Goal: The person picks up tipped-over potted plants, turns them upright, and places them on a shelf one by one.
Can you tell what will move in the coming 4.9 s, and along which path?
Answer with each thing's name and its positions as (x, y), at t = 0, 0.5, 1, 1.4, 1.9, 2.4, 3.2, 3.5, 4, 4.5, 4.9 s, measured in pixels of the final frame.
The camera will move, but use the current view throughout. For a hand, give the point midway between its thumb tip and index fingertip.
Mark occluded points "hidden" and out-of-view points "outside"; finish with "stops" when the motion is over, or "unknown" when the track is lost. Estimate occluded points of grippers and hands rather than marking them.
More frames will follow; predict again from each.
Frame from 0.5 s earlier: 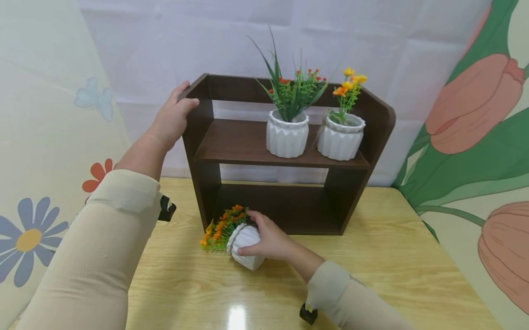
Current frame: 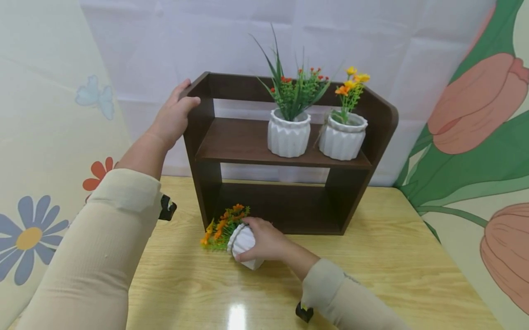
white pot with yellow and orange flowers: (242, 243) (243, 244) (246, 243) (253, 244) (258, 245) (263, 246) (273, 248) (275, 249) stops
right hand: (230, 237) (231, 238) (238, 237) (245, 237) (250, 239) (256, 242) (270, 246) stops

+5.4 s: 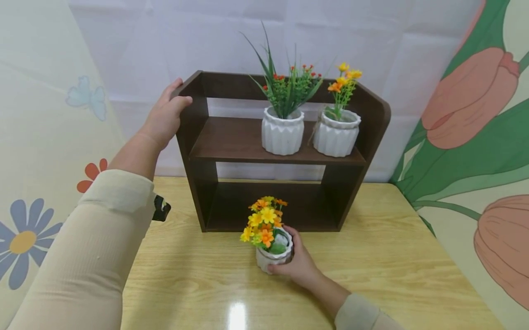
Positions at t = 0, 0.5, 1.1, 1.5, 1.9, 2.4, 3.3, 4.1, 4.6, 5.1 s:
white pot with yellow and orange flowers: (273, 247) (270, 244) (260, 228) (247, 209) (238, 182) (235, 144) (225, 119) (227, 123) stops
right hand: (266, 245) (263, 241) (252, 226) (240, 208) (232, 178) (229, 138) (218, 111) (220, 116) stops

